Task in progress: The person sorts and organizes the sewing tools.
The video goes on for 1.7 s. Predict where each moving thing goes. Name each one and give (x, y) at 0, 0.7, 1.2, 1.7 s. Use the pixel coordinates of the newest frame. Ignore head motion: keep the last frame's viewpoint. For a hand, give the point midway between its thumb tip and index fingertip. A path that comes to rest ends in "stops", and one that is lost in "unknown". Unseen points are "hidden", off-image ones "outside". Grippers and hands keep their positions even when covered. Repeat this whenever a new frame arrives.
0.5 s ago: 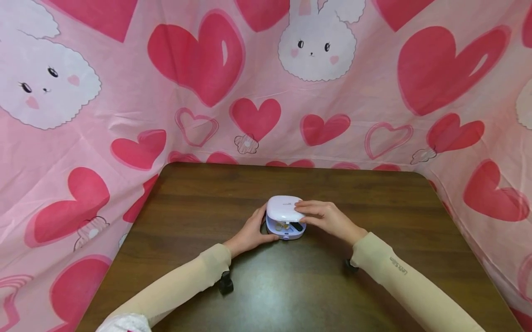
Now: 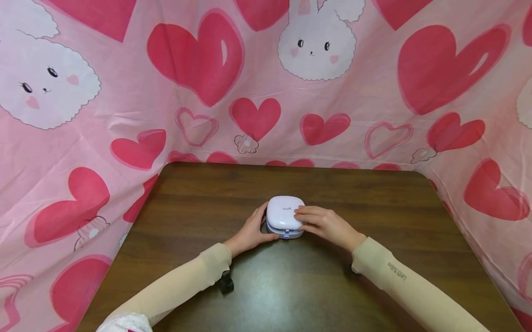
right hand: (299, 229) (297, 230) (291, 217) (290, 216)

